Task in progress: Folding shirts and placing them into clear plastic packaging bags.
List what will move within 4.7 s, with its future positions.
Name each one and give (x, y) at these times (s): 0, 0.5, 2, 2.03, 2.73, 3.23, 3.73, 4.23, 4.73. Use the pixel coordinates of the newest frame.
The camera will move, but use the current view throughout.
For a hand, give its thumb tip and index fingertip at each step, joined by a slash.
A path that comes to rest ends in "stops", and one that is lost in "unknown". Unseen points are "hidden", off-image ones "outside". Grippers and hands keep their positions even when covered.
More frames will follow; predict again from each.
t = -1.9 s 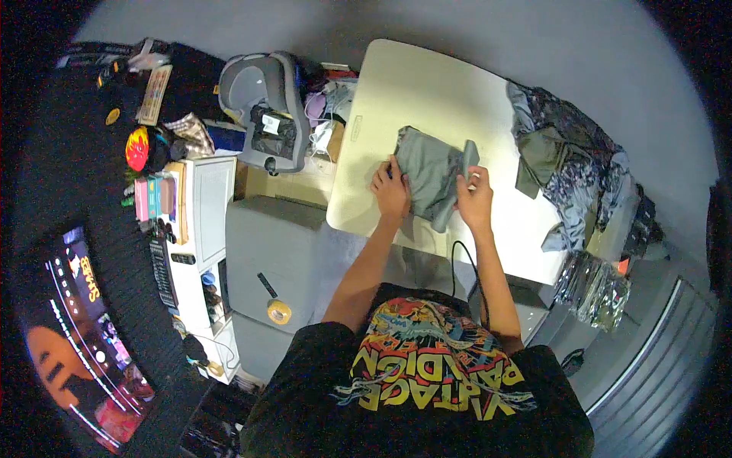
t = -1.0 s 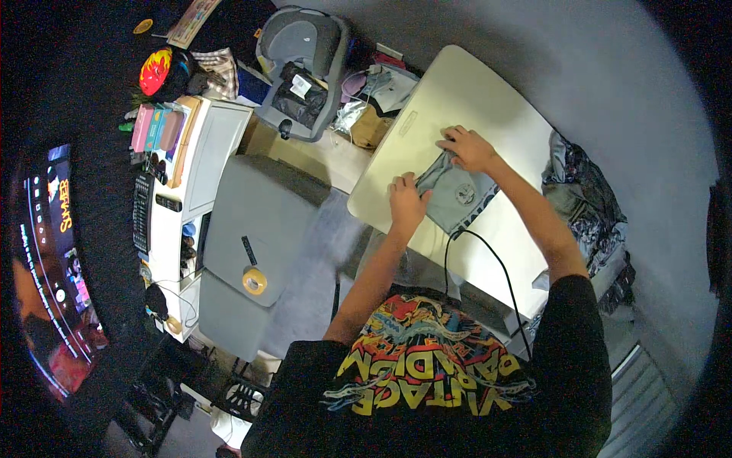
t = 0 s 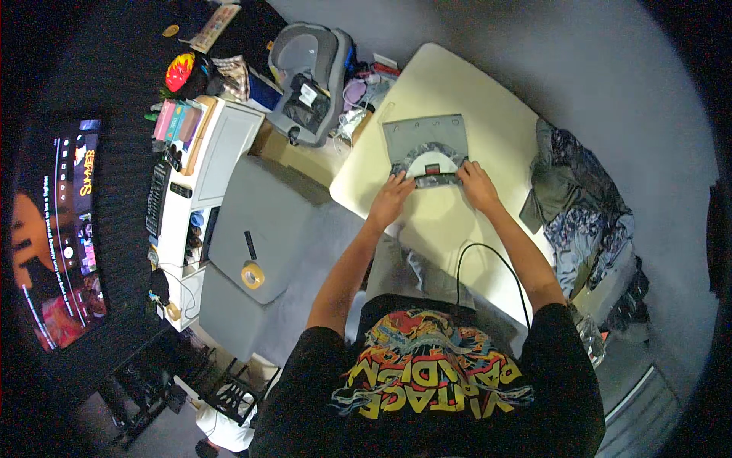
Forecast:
clear plastic packaging bag: (606, 291) (606, 291) (606, 291) (606, 291) (607, 279) (639, 328) (582, 292) (514, 309) (518, 316)
left hand: (401, 196)/(413, 184) (413, 205)/(426, 186) (398, 215)/(412, 187) (398, 215)/(413, 188) (357, 284)/(357, 264) (508, 247)/(512, 217) (510, 263)/(517, 218) (448, 260)/(462, 242) (415, 245)/(430, 261)
right hand: (462, 184)/(460, 176) (441, 182)/(433, 187) (465, 175)/(473, 174) (472, 178)/(479, 179) (601, 257)/(602, 260) (648, 281)/(641, 280) (617, 312)/(614, 309) (591, 335)/(594, 322) (578, 330)/(585, 314)

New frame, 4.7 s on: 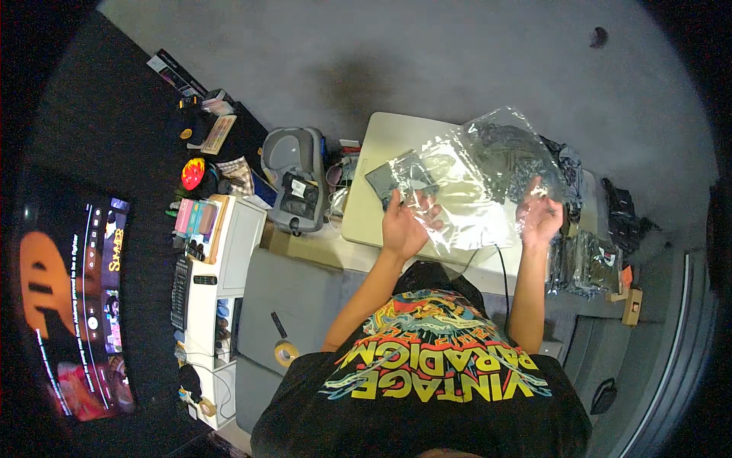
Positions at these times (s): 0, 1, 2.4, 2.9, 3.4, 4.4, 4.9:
gray shirt with camouflage collar: (399, 181) (399, 181) (399, 181) (399, 181) (399, 181) (399, 181) (410, 194)
clear plastic packaging bag: (475, 183) (478, 282) (312, 230) (242, 154) (296, 181) (362, 179) (368, 163)
left hand: (401, 194)/(415, 199) (461, 261)/(450, 271) (295, 235)/(301, 238) (263, 229)/(269, 226) (333, 235)/(337, 231) (389, 214)/(379, 196) (386, 190)/(380, 178)
right hand: (550, 204)/(543, 189) (480, 258)/(478, 256) (380, 231)/(387, 227) (323, 190)/(336, 193) (362, 203)/(362, 196) (396, 177)/(396, 172) (432, 195)/(446, 193)

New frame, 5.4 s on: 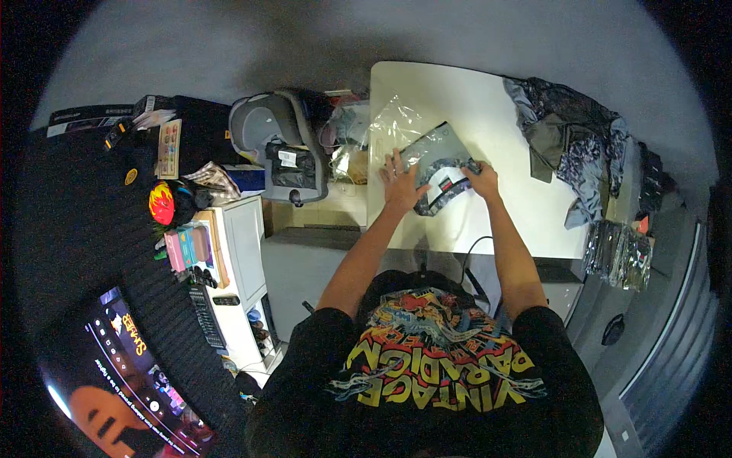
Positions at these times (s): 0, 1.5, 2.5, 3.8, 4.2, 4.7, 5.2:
gray shirt with camouflage collar: (439, 167) (441, 168) (439, 167) (423, 174) (438, 166) (443, 165) (446, 163)
clear plastic packaging bag: (387, 140) (380, 144) (376, 155) (361, 154) (373, 157) (382, 141) (380, 142)
left hand: (430, 187)/(417, 160) (415, 184)/(394, 159) (411, 181)/(393, 158) (407, 183)/(385, 158) (414, 181)/(398, 156) (410, 164)/(396, 148) (411, 161)/(400, 152)
right hand: (464, 171)/(476, 164) (455, 151)/(466, 148) (454, 154)/(459, 145) (436, 170)/(438, 156) (479, 155)/(491, 149) (456, 175)/(458, 183) (451, 174)/(460, 167)

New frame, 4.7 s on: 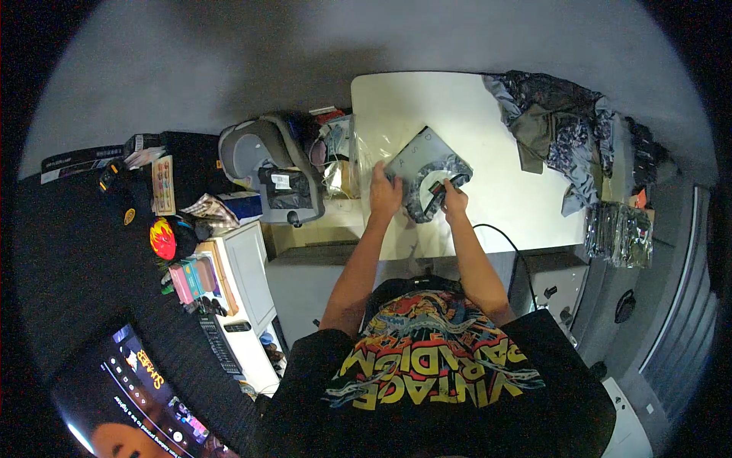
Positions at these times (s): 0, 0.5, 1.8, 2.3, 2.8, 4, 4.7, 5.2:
gray shirt with camouflage collar: (429, 173) (431, 171) (434, 169) (430, 170) (425, 176) (504, 265) (542, 292) (557, 295)
clear plastic packaging bag: (366, 158) (365, 159) (355, 173) (369, 170) (368, 172) (436, 225) (499, 265) (507, 261)
left hand: (397, 177)/(381, 162) (397, 173)/(386, 166) (371, 153)/(392, 156) (412, 190)/(397, 182) (395, 172)/(382, 155) (446, 196)/(454, 172) (521, 248)/(527, 226) (537, 231)/(539, 208)
right hand: (443, 180)/(447, 188) (438, 180)/(446, 171) (445, 172)/(452, 149) (431, 177)/(439, 157) (427, 180)/(436, 161) (498, 262)/(485, 237) (537, 275)/(540, 244) (547, 272)/(549, 249)

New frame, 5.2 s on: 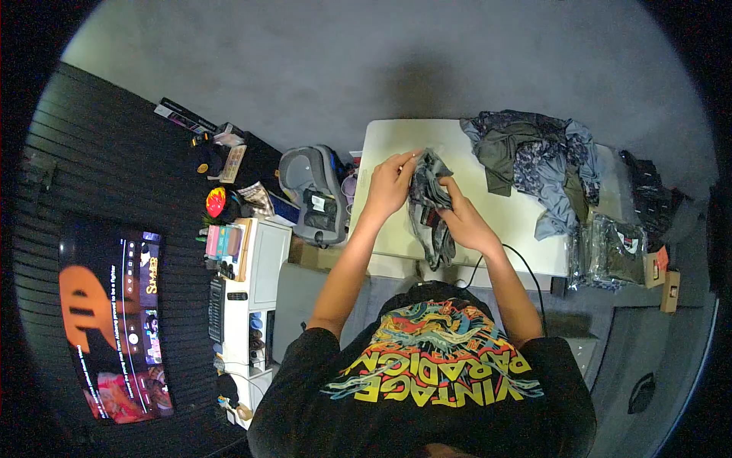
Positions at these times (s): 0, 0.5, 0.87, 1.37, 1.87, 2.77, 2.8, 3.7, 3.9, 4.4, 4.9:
gray shirt with camouflage collar: (431, 206) (424, 198) (402, 183) (413, 208) (414, 208) (421, 203) (425, 204) (421, 200) (427, 204) (424, 208) (425, 190)
clear plastic packaging bag: (407, 200) (408, 194) (390, 169) (393, 178) (397, 178) (393, 183) (397, 183) (398, 184) (400, 184) (400, 185) (409, 184)
left hand: (413, 161)/(419, 150) (413, 164)/(416, 151) (434, 175)/(435, 152) (425, 225)/(431, 210) (418, 231)/(423, 207) (445, 227)/(443, 201) (449, 229)/(448, 202) (439, 225)/(436, 200) (443, 221)/(450, 199) (453, 219)/(453, 216) (447, 195)/(446, 176)
right hand: (442, 209)/(437, 184) (430, 202)/(428, 179) (412, 192)/(421, 168) (426, 222)/(434, 218) (431, 222)/(441, 216) (440, 209)/(447, 196) (445, 211)/(451, 203) (440, 205)/(444, 200) (444, 211)/(445, 211) (441, 224)/(446, 216) (429, 184)/(440, 180)

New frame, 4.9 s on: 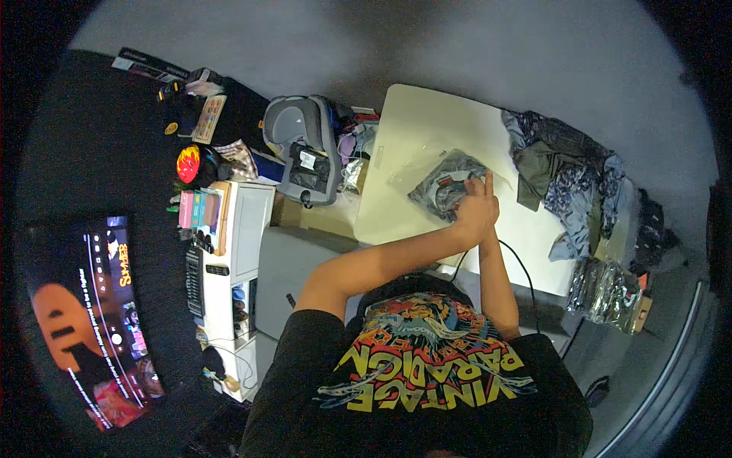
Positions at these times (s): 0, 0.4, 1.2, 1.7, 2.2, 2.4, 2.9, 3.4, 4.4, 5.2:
gray shirt with camouflage collar: (450, 184) (424, 160) (423, 174) (432, 177) (428, 181) (428, 181) (428, 179) (425, 180) stops
left hand: (482, 207)/(485, 184) (485, 219)/(486, 192) (377, 174)/(372, 165) (392, 169)/(386, 170) (390, 173)/(386, 170) (389, 177)/(384, 169) (395, 181)/(386, 169) (396, 183)/(384, 170) (396, 181)/(391, 162) (474, 241)/(470, 232)
right hand: (457, 181)/(467, 174) (448, 171)/(448, 170) (453, 187)/(448, 194) (436, 208)/(432, 210) (426, 213)/(426, 222) (443, 200)/(443, 212) (466, 185)/(462, 192) (426, 217)/(427, 226) (439, 202)/(439, 216) (442, 198)/(439, 207)

